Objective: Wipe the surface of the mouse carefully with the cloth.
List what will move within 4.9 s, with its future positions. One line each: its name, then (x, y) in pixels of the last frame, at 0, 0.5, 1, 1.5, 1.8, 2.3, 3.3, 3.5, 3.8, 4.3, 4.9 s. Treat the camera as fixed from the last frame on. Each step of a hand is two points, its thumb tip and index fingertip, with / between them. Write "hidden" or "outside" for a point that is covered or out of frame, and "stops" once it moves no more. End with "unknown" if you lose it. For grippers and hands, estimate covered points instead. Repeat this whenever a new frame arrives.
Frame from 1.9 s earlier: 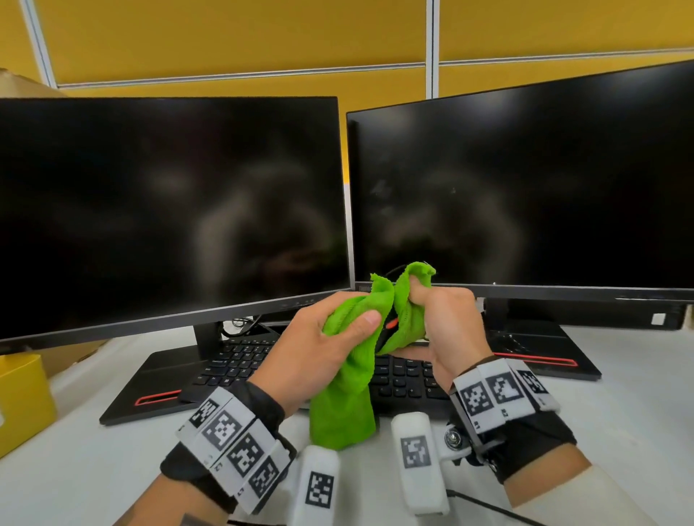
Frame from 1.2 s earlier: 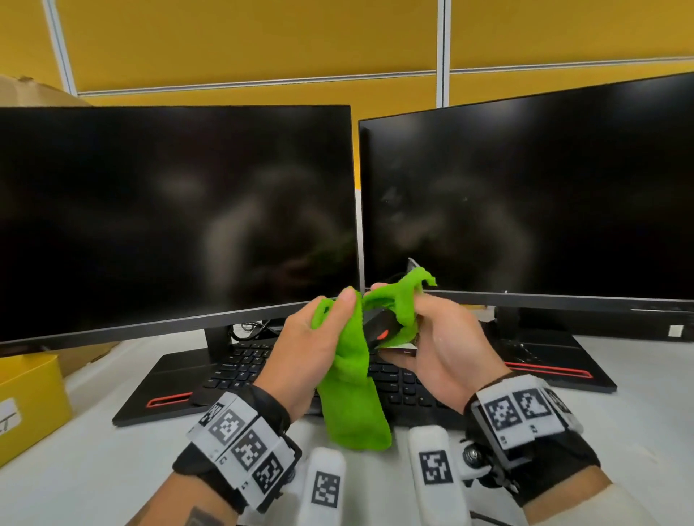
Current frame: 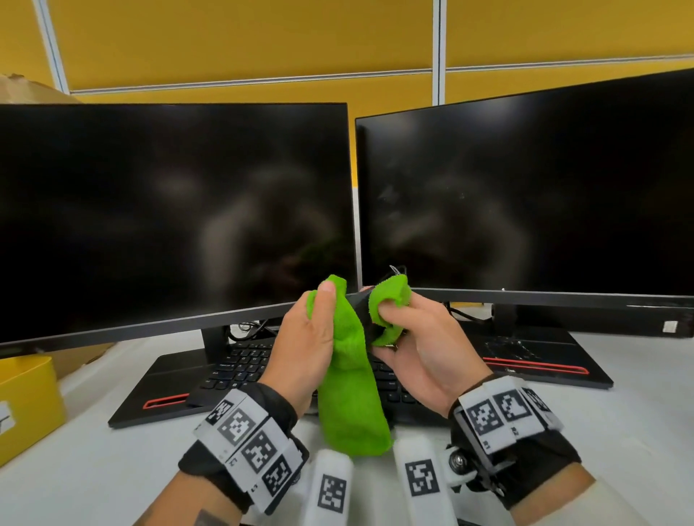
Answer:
black wired mouse: (361, 312) (388, 306) (382, 321) (379, 321) (364, 303) (379, 329) (375, 336) (351, 313) (371, 340) (381, 340) (361, 332)
green cloth: (349, 369) (371, 363) (345, 368) (348, 403) (337, 392) (332, 411) (335, 424) (330, 410) (334, 424) stops
left hand: (330, 275)/(341, 314) (369, 305)/(364, 272) (349, 290)/(367, 299) (398, 354)/(372, 299) (386, 336)/(351, 310) (390, 387)/(359, 281) (387, 402)/(378, 289) (378, 386)/(357, 282) (388, 400)/(383, 290) (400, 413)/(383, 280) (384, 397)/(374, 282)
right hand: (374, 303)/(358, 297) (409, 294)/(397, 284) (399, 303)/(397, 291) (411, 298)/(401, 292) (419, 286)/(379, 282) (393, 302)/(381, 300) (386, 299)/(373, 302) (365, 360)/(350, 322) (370, 316)/(370, 313) (379, 302)/(364, 303) (366, 341)/(350, 315)

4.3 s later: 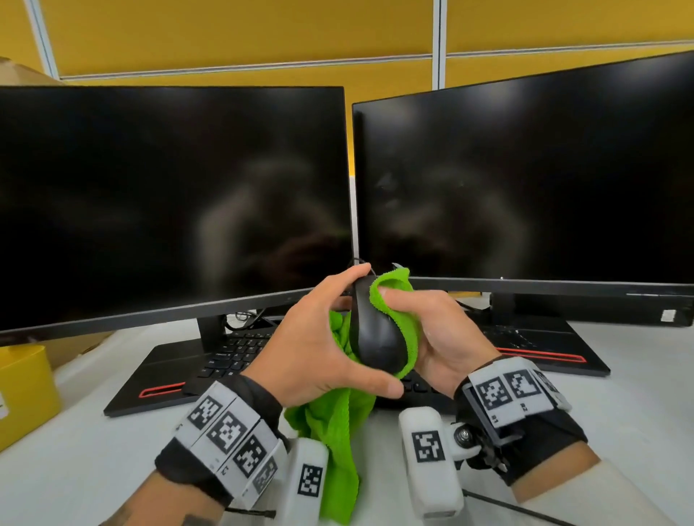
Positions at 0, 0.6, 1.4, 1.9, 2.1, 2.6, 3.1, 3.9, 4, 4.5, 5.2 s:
black wired mouse: (377, 328) (357, 320) (353, 295) (369, 331) (370, 330) (369, 331) (371, 348) (362, 297) (357, 293) (366, 320) (357, 297)
green cloth: (336, 410) (332, 407) (331, 399) (335, 413) (331, 413) (333, 413) (333, 418) (337, 395) (337, 390) (339, 407) (334, 388)
left hand: (395, 400)/(379, 267) (380, 384)/(370, 269) (377, 372)/(356, 258) (382, 394)/(390, 276) (376, 395)/(388, 273) (374, 394)/(385, 277) (377, 401)/(377, 253) (376, 374)/(357, 254) (371, 369)/(349, 250) (375, 380)/(376, 269) (376, 358)/(351, 253)
right hand: (375, 289)/(361, 291) (362, 328)/(347, 303) (353, 346)/(342, 308) (386, 293)/(369, 292) (395, 290)/(371, 291) (388, 279)/(367, 290) (366, 300)/(355, 295) (354, 340)/(343, 306) (356, 354)/(336, 314) (390, 268)/(361, 283) (383, 280)/(349, 280)

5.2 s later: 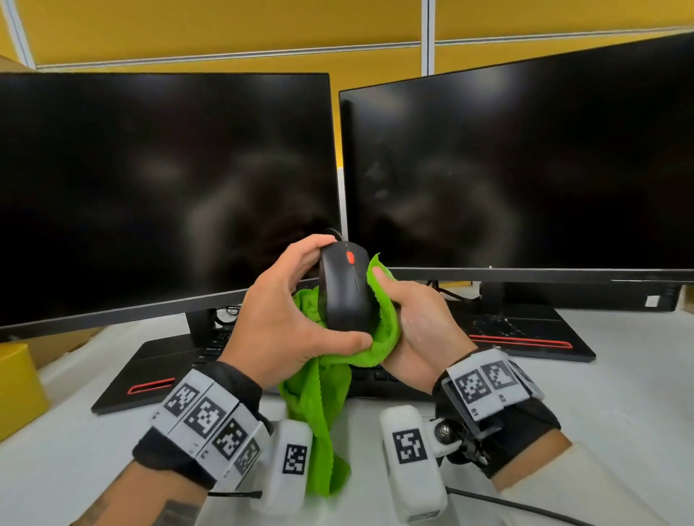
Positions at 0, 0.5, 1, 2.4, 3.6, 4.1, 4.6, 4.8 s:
black wired mouse: (346, 289) (353, 301) (368, 284) (375, 266) (368, 289) (349, 286) (329, 302) (346, 294)
green cloth: (323, 380) (326, 387) (319, 367) (338, 330) (349, 389) (387, 353) (377, 356) (390, 350)
left hand: (365, 348)/(338, 245) (375, 353)/(350, 249) (360, 331)/(349, 317) (342, 321)/(337, 283) (395, 331)/(389, 314) (380, 328)/(347, 311) (379, 323)/(348, 305) (395, 328)/(359, 316)
right hand: (372, 271)/(338, 272) (363, 272)/(340, 270) (373, 279)/(370, 266) (393, 269)/(382, 270) (382, 289)/(370, 258) (418, 271)/(417, 269) (342, 296)/(337, 275) (367, 272)/(362, 253)

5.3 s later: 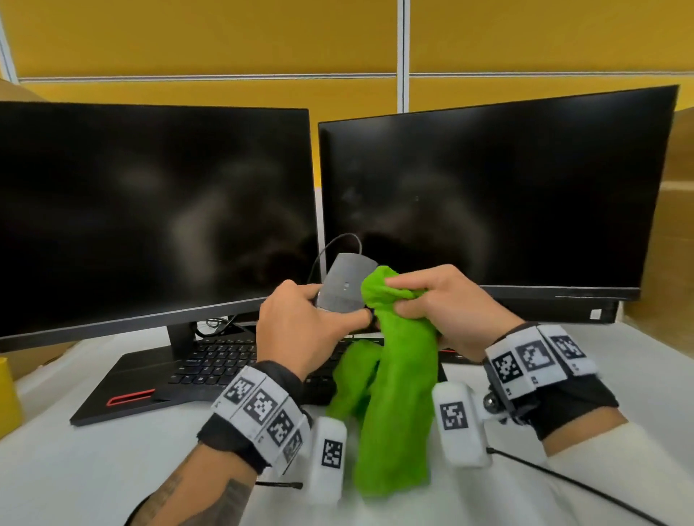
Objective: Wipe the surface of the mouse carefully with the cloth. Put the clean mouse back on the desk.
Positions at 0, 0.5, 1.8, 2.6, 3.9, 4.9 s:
black wired mouse: (346, 284) (339, 295) (349, 298) (348, 298) (350, 285) (490, 336)
green cloth: (397, 380) (450, 277) (473, 352) (486, 355) (347, 357) (335, 358)
left hand: (379, 311)/(346, 304) (351, 300)/(352, 314) (355, 305)/(358, 328) (354, 305)/(357, 321) (358, 290)/(375, 297) (355, 309)/(358, 299)
right hand: (393, 308)/(375, 285) (458, 283)/(446, 238) (466, 360)/(477, 339) (481, 356)/(490, 346) (374, 322)/(346, 306) (454, 323)/(487, 308)

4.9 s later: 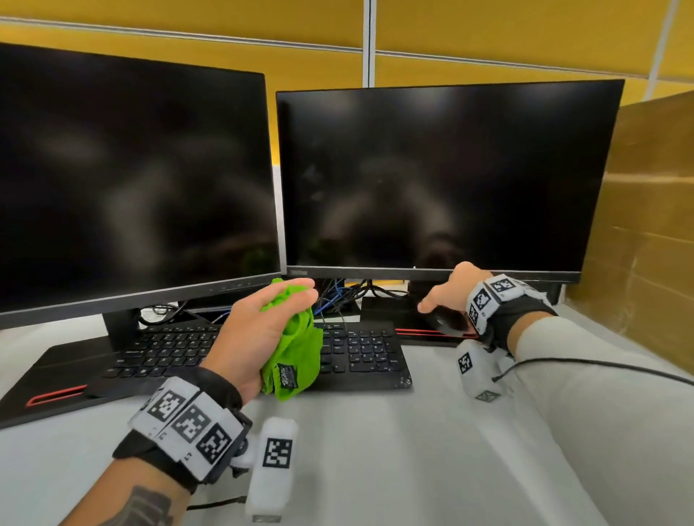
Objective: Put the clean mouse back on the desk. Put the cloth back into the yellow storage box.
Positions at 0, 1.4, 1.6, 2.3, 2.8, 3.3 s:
black wired mouse: (448, 319) (432, 328) (432, 328) (432, 328) hidden hidden
green cloth: (293, 345) (296, 347) (311, 341) (92, 320) outside hidden
left hand: (314, 294)/(318, 283) (319, 299)/(324, 292) (326, 291)/(332, 280) (90, 328)/(101, 275) outside outside
right hand: (415, 307)/(446, 292) (403, 309)/(435, 294) (408, 282)/(434, 272) (136, 320)/(131, 305) outside (52, 413)/(34, 400)

